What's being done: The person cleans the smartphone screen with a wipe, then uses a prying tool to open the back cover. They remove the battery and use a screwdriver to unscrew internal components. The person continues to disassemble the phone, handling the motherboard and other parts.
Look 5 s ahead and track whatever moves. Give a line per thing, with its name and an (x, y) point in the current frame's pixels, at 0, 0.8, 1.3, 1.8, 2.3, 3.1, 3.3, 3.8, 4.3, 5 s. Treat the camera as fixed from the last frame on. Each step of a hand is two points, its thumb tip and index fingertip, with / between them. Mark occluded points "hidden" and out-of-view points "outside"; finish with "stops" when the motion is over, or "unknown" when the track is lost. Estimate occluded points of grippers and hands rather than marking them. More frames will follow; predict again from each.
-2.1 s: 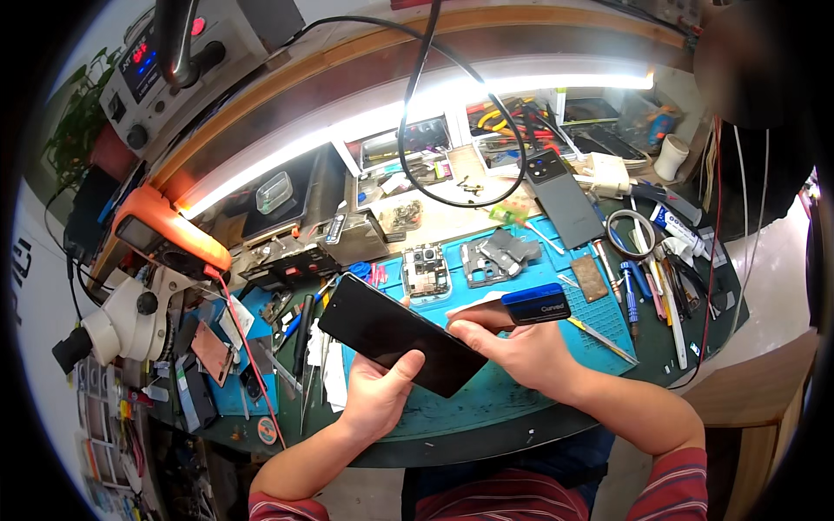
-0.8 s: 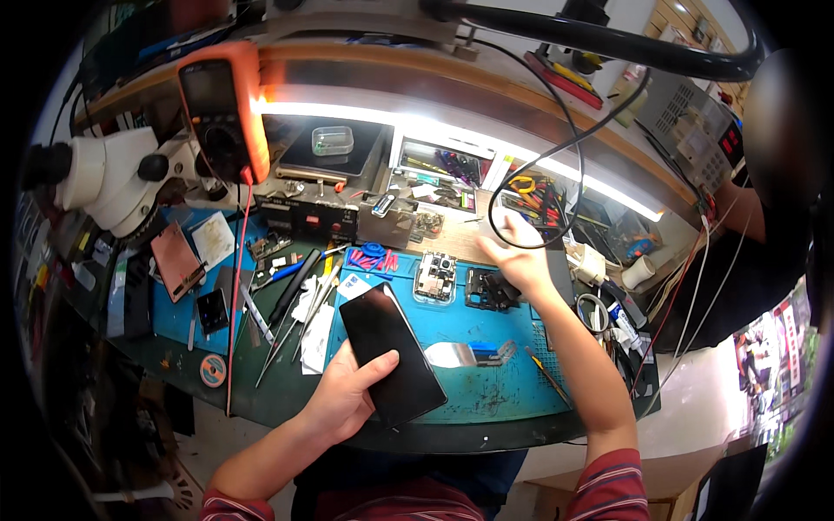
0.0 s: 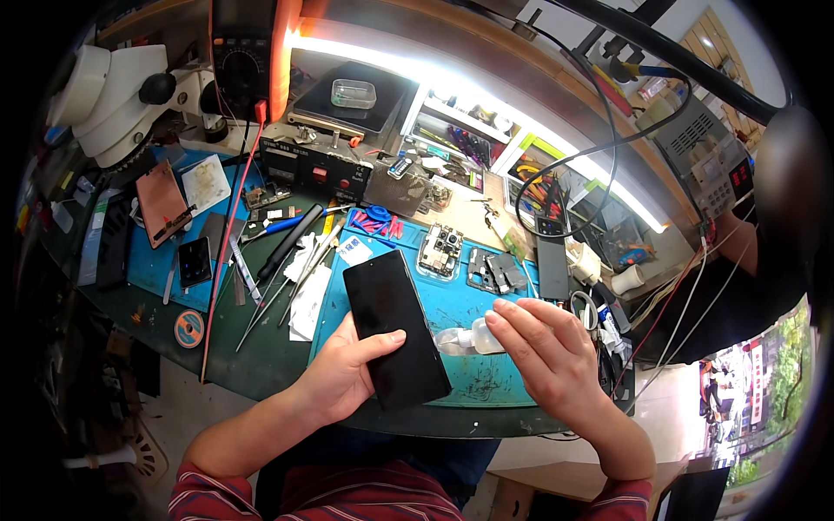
black smartphone: (396, 330) (392, 329) (395, 332) (402, 342) (397, 335) (413, 351) (410, 351) (397, 335) (412, 346) (412, 346)
thin metal pry tool with blue-black handle: (463, 341) (463, 341) (463, 341) (481, 386) (473, 386) (470, 396) (467, 396) (464, 384) (465, 386) (465, 378)
small translucent squeeze bottle: (487, 336) (507, 301) (486, 216) (496, 212) stops
left hand: (399, 336)/(405, 300) (395, 337)/(400, 300) (401, 332)/(403, 301) (419, 335)/(404, 296) (411, 334)/(390, 292) (434, 356)/(411, 303) (431, 354)/(408, 303) (414, 336)/(393, 296) (432, 356)/(410, 302) (432, 356)/(412, 303)
right hand: (516, 347)/(496, 315) (511, 320)/(511, 281) (480, 229)/(501, 193) (456, 371)/(452, 381) (448, 363)/(444, 377) (449, 384)/(447, 394) (445, 381)/(445, 393) (445, 358)/(439, 371) (448, 364)/(445, 377) (450, 356)/(448, 368)

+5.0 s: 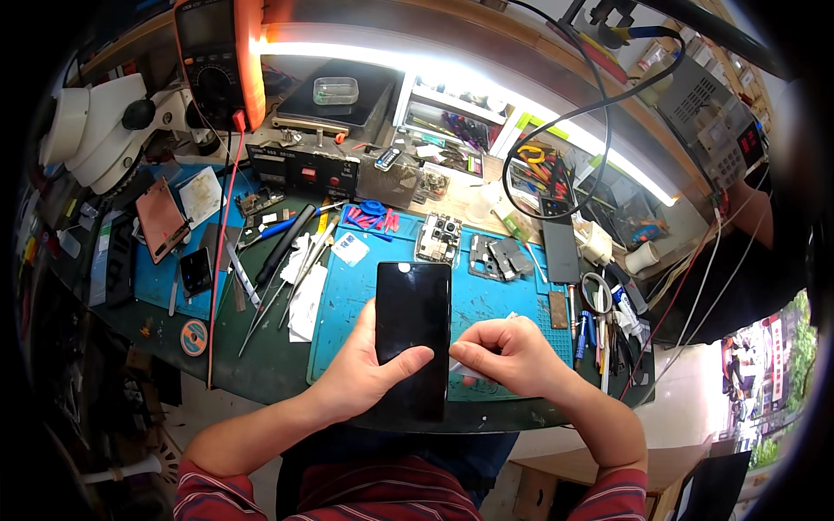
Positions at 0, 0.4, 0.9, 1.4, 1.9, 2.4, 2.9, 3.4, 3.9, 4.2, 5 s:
black smartphone: (412, 341) (414, 341) (420, 345) (410, 334) (392, 329) (409, 344) (407, 345) (404, 346) (399, 346) (398, 342) (408, 351)
thin metal pry tool with blue-black handle: (473, 371) (475, 362) (478, 362) (480, 355) (473, 336) (483, 355) (489, 357) (488, 368) (471, 368) (467, 374) (471, 366)
small translucent squeeze bottle: (493, 195) (493, 195) (493, 195) (493, 195) (488, 197) (523, 306) (485, 321) (500, 203) (495, 173) stops
left hand: (431, 351)/(412, 297) (433, 350)/(415, 295) (439, 360)/(420, 299) (422, 334)/(414, 299) (385, 305)/(402, 301) (403, 327)/(415, 307) (403, 321)/(417, 304) (402, 316)/(416, 303) (405, 320)/(386, 273) (406, 323)/(366, 258) (419, 336)/(395, 267)
right hand: (452, 350)/(452, 362) (455, 344)/(457, 356) (457, 341)/(458, 353) (452, 320)/(448, 341) (475, 214)/(498, 190) (524, 324)/(526, 283) (516, 334)/(490, 307) (491, 218)/(504, 186) (486, 289)/(475, 285) (443, 345)/(441, 357) (447, 347)/(451, 361)

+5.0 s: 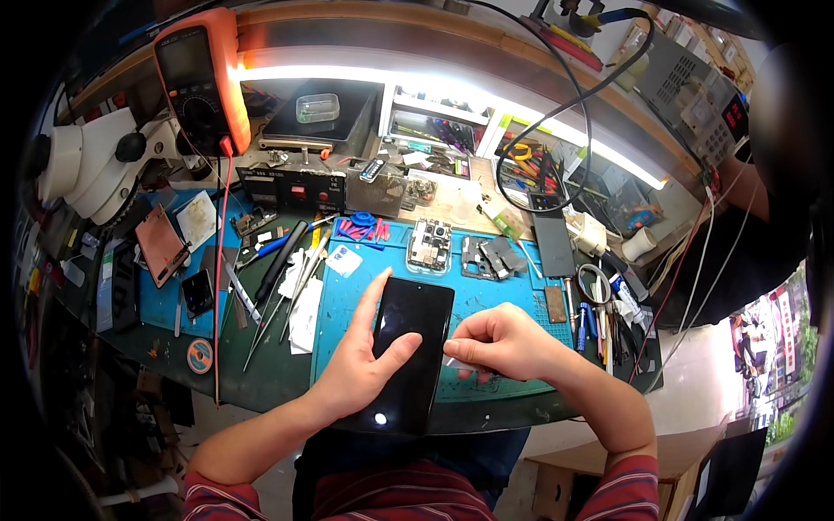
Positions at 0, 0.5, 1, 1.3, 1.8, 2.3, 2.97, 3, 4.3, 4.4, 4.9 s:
thin metal pry tool with blue-black handle: (469, 366) (477, 355) (474, 354) (478, 350) (481, 342) (492, 340) (502, 337) (501, 337) (495, 324) stops
small translucent squeeze bottle: (482, 176) (482, 176) (482, 176) (482, 176) (482, 176) (482, 176) (482, 176) (482, 176) (504, 305) (497, 305) (517, 274)
left hand: (416, 340)/(389, 275) (412, 325)/(375, 266) (423, 341)/(388, 270) (426, 344)/(396, 277) (424, 341)/(393, 273) (428, 343)/(397, 274) (427, 350)/(405, 284) (427, 349)/(405, 285) (413, 337)/(398, 293) stops
right hand: (444, 349)/(450, 363) (446, 324)/(445, 341) (449, 333)/(451, 348) (454, 333)/(459, 348) (453, 318)/(455, 334) (458, 311)/(459, 329) (465, 314)/(471, 330) (466, 316)/(472, 332) (528, 316)/(510, 291) (526, 317)/(503, 292) (521, 297)/(518, 250)

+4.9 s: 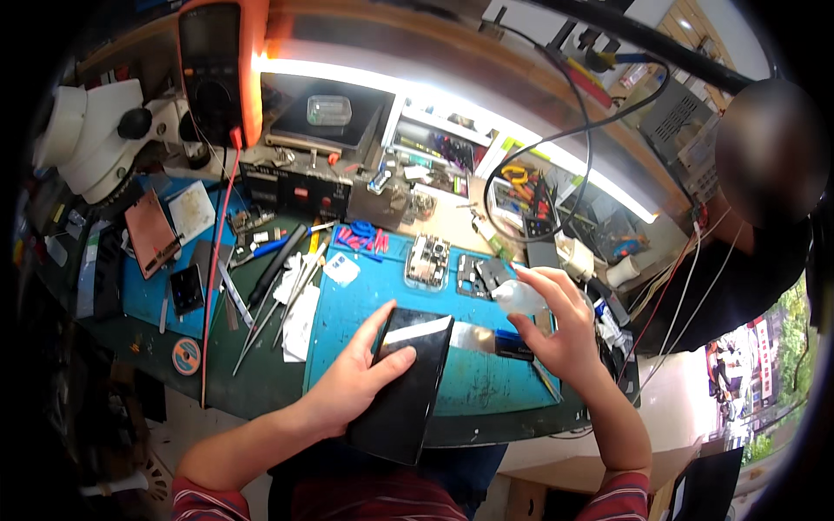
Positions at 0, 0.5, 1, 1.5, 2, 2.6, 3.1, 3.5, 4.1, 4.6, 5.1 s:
black smartphone: (404, 383) (407, 379) (404, 395) (412, 387) (406, 371) (389, 329) (384, 332) (393, 339) (383, 338) stops
thin metal pry tool with blue-black handle: (493, 341) (495, 336) (494, 369) (484, 360) (507, 343) (460, 369) (447, 372) (477, 379) (488, 375) (478, 376) (475, 376)
small translucent squeeze bottle: (520, 297) (475, 222) (485, 198) stops
left hand: (411, 352)/(390, 305) (414, 343)/(399, 312) (420, 365)/(403, 313) (426, 368)/(408, 301) (410, 346)/(386, 286) (393, 341)/(333, 248) (370, 333)/(361, 260) (363, 324)/(352, 259) (362, 319)/(345, 269) (371, 325)/(344, 275) (370, 325)/(343, 274)
right hand: (517, 318)/(520, 273) (467, 236)/(482, 207) (469, 357)/(468, 373) (467, 338)/(459, 356) (496, 335)/(492, 341) (435, 375)/(439, 352) (433, 374)/(437, 343) (498, 364)/(478, 333) (450, 358)/(460, 324) (439, 350)/(445, 336) (439, 352)/(444, 336)

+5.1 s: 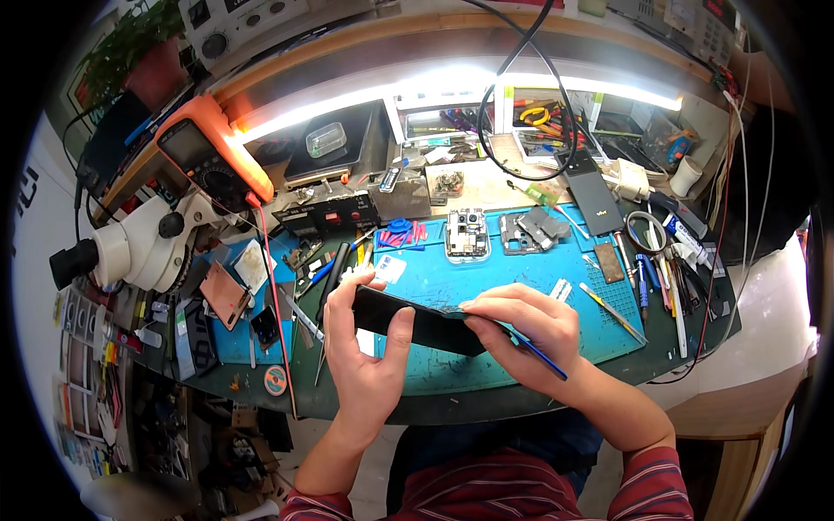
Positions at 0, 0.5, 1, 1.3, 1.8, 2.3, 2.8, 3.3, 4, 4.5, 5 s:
black smartphone: (421, 323) (422, 322) (429, 324) (428, 319) (441, 313) (440, 311) (439, 310) (450, 313) (468, 297) (488, 301) (494, 301)
thin metal pry tool with blue-black handle: (515, 337) (517, 333) (517, 313) (508, 319) (533, 307) (544, 314) (551, 317) (530, 306) (553, 282) (576, 293) (600, 285)
left hand: (408, 312)/(369, 276) (407, 312)/(369, 275) (414, 315)/(374, 273) (422, 312)/(384, 266) (411, 295)/(381, 249) (410, 292)/(380, 248) (413, 289)/(381, 249) (441, 301)/(406, 247) (523, 306)/(399, 270) (541, 313)/(413, 270) (516, 323)/(432, 254)
right hand: (475, 322)/(469, 305) (477, 322)/(472, 304) (471, 316)/(466, 301) (463, 316)/(458, 300) (494, 314)/(487, 301) (508, 319)/(499, 307) (513, 320)/(506, 307) (484, 309)/(481, 287) (506, 285)/(502, 258) (527, 280)/(527, 256) (549, 285)/(546, 257)

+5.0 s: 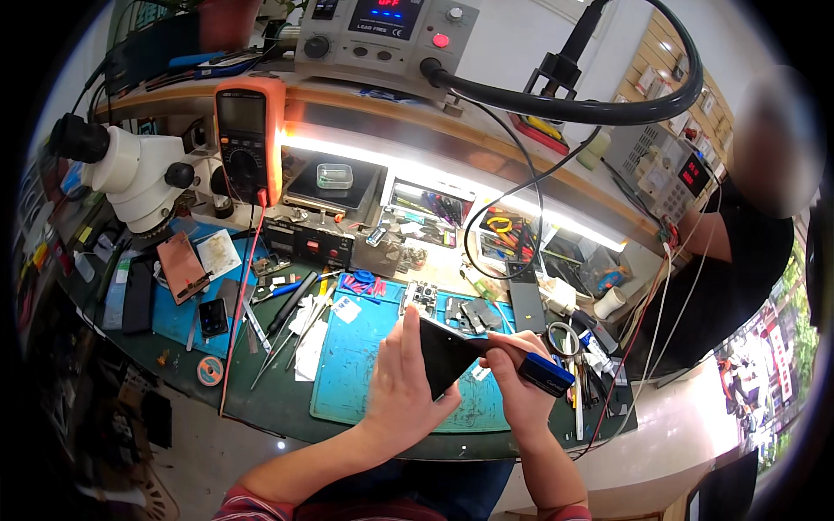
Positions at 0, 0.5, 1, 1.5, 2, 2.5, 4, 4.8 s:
black smartphone: (439, 358) (444, 355) (445, 350) (434, 348) (433, 346) (413, 349) (413, 342) (424, 349)
thin metal pry tool with blue-black handle: (525, 363) (529, 357) (526, 347) (509, 356) (498, 362) (457, 379) stops
left hand: (447, 382)/(407, 307) (438, 382)/(421, 303) (445, 382)/(423, 298) (444, 379)/(404, 295) (444, 377)/(399, 294) (412, 381)/(402, 297) (419, 375)/(402, 290) (426, 384)/(415, 301)
right hand: (485, 356)/(489, 335) (486, 353)/(488, 334) (492, 339)/(490, 325) (482, 345)/(478, 333) (466, 350)/(466, 334) (456, 378)/(446, 375) (449, 367)/(440, 380) (448, 356)/(444, 374)

